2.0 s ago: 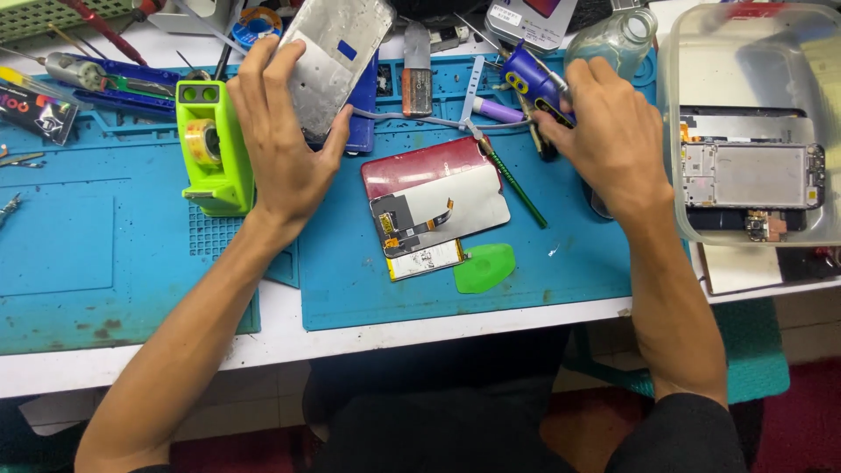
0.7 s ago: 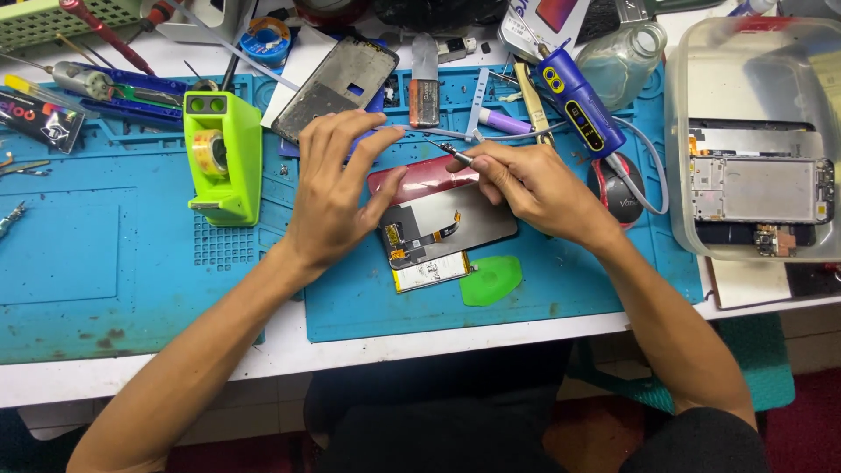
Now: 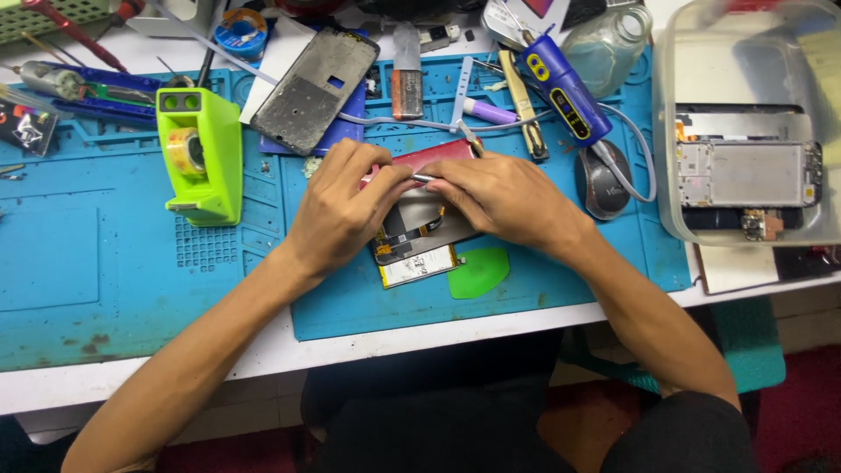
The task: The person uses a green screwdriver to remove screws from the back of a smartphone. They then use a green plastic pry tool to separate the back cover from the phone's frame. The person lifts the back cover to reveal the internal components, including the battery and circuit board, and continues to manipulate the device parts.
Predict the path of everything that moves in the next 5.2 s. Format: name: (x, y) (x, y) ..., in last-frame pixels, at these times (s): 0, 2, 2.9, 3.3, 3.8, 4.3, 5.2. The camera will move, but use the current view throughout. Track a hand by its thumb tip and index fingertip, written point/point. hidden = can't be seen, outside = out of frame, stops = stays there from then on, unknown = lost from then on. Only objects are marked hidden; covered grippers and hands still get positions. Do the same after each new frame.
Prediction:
silver precision screwdriver: (426, 179) (678, 76) (669, 77) (673, 86) (670, 83) (695, 104) (797, 49)
silver phone frame with black rim: (748, 175) (770, 59) (756, 65) stops
white phone battery with yellow edge: hidden (762, 150) (754, 154) (764, 123) (740, 56) (748, 60) (748, 60)
left hand: (408, 174)/(408, 173) (634, 68)/(637, 72) (628, 70)/(632, 73) (629, 78)/(632, 83) (630, 76)/(630, 80) (654, 101)/(650, 109) (730, 67)/(740, 67)
right hand: (433, 185)/(424, 179) (754, 123)/(767, 24) (757, 185)/(753, 124) (786, 103)/(773, 97) (755, 37)/(764, 28) (798, 132)/(793, 103) (836, 120)/(814, 89)

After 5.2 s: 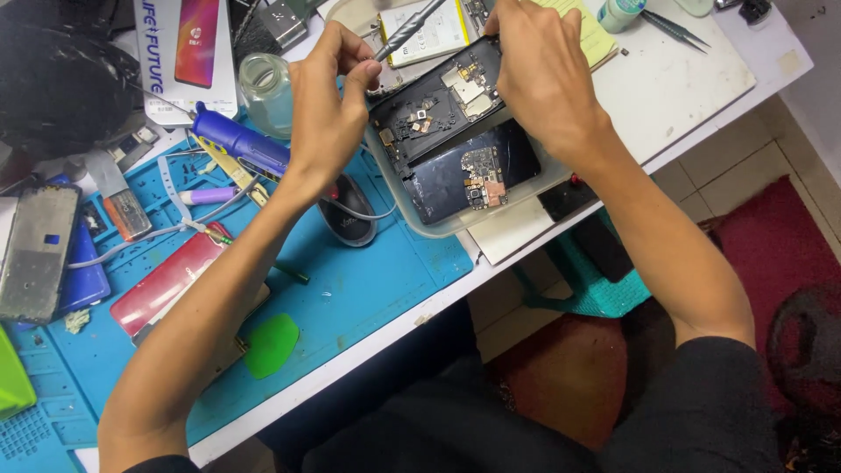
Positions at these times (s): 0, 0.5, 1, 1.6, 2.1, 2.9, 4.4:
silver precision screwdriver: (410, 28) outside (358, 10) (369, 17) (339, 9) (342, 8) (327, 13)
black phone body with exposed circuit board: (440, 102) (416, 71) (395, 44) (407, 46) (407, 46) (402, 50) (417, 50)
cracked black screen with small circuit board: (473, 175) (473, 175) (473, 175) (474, 176) (486, 75) (471, 172) (471, 172)
left hand: (370, 67)/(370, 67) (336, 6)/(337, 11) (336, 25)/(336, 35) (349, 33)/(348, 41) (329, 12)/(329, 15) (324, 20)/(320, 20) (308, 27)/(306, 29)

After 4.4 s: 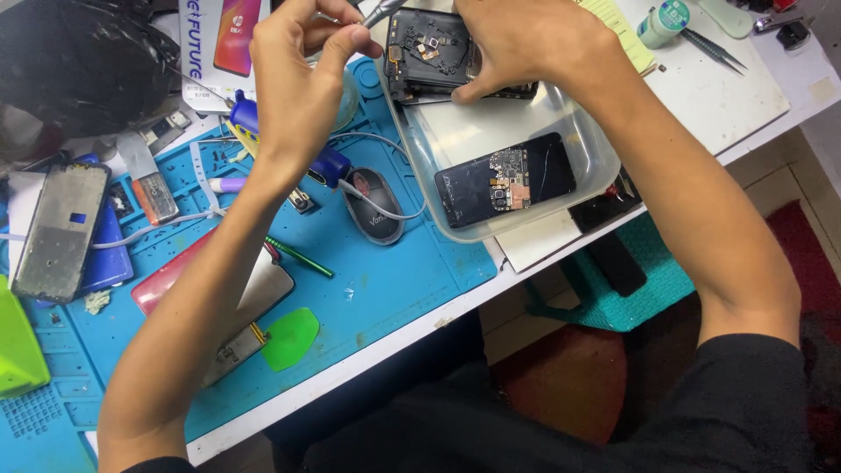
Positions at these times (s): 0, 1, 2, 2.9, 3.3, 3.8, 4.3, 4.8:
worn grey metal phone midframe: (60, 231) (60, 231) (60, 231) (71, 213) outside outside (32, 232) (157, 164)
silver precision screwdriver: (381, 13) (440, 60) (144, 213) (167, 193) (168, 195) (182, 196) (197, 192) (202, 153)
black phone body with exposed circuit board: (457, 55) (436, 66) stops
blue phone back cover: (103, 247) (103, 247) (103, 247) (103, 247) (103, 247) (103, 247) (79, 244) (51, 241)
left hand: (361, 26)/(359, 29) (225, 120)/(240, 111) (157, 255)/(146, 249) (109, 230)/(59, 207) outside outside outside (124, 281)/(71, 222)
right hand: (458, 107)/(464, 22) (427, 72)/(417, 59) (138, 223)/(131, 214) (162, 203)/(156, 190) (160, 201)/(158, 190) (166, 196)/(168, 191) (176, 214)/(182, 215) (182, 176)/(209, 191)

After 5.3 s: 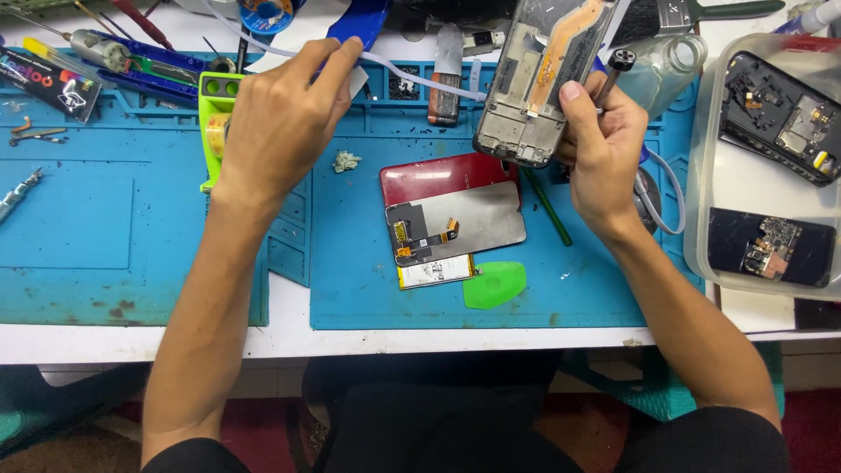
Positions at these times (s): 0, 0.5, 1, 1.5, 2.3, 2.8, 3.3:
worn grey metal phone midframe: (545, 76) (572, 69) (571, 72) (576, 70) (573, 76) (571, 77) (567, 82)
silver precision screwdriver: (610, 79) (644, 68) (650, 59) (656, 54) (650, 63) stops
blue phone back cover: (360, 24) (369, 53) (379, 61) (372, 61) (372, 61) (372, 61) hidden
red phone back cover with display panel: (452, 208) (452, 208) (452, 208) (458, 202) (457, 188) (384, 114) (381, 116)
white paper sheet: (305, 37) (318, 47) (323, 51) stops
left hand: (344, 77)/(354, 42) (382, 105)/(366, 92) (387, 93)/(391, 68) (471, 267)/(481, 172) (464, 214)/(474, 159) (351, 80)/(430, 93) (356, 75)/(433, 96)
right hand: (571, 90)/(578, 119) (604, 73)/(605, 106) (609, 70)/(605, 100) (615, 69)/(611, 99) (613, 71)/(611, 105) stops

